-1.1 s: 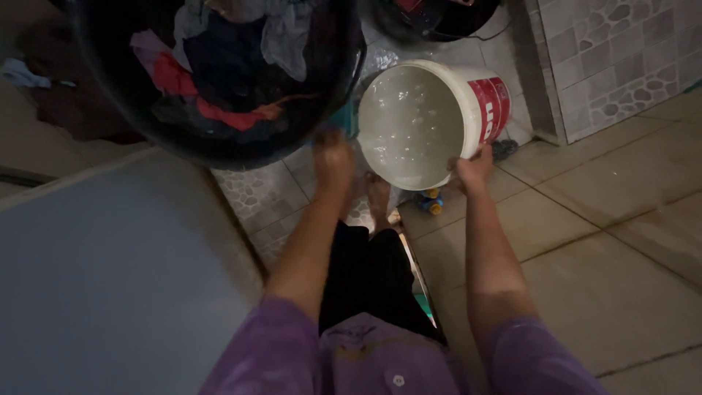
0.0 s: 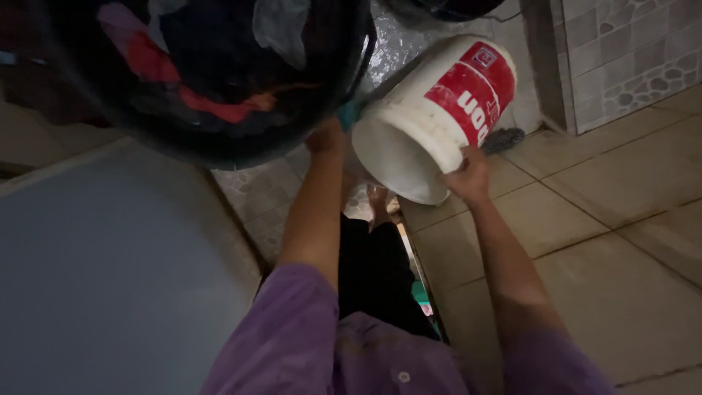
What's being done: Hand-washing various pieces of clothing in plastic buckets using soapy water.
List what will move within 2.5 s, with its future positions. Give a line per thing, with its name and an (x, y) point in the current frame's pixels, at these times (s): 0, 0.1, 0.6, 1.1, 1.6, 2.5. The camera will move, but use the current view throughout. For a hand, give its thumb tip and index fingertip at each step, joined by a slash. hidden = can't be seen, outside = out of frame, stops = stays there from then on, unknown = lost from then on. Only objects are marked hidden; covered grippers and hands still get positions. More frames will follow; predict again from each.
white plastic paint bucket with red label: (437, 116) (439, 113) (452, 105) (461, 113) (450, 117) (431, 138)
left hand: (335, 112)/(323, 97) (336, 115)/(325, 98) (339, 97)/(334, 96) (357, 122)/(349, 101) (366, 111)/(354, 106) (360, 131)/(348, 106)
right hand: (439, 174)/(460, 149) (429, 174)/(448, 152) (414, 173)/(436, 150) (412, 179)/(430, 157) (412, 166)/(423, 148) (379, 183)/(386, 171)

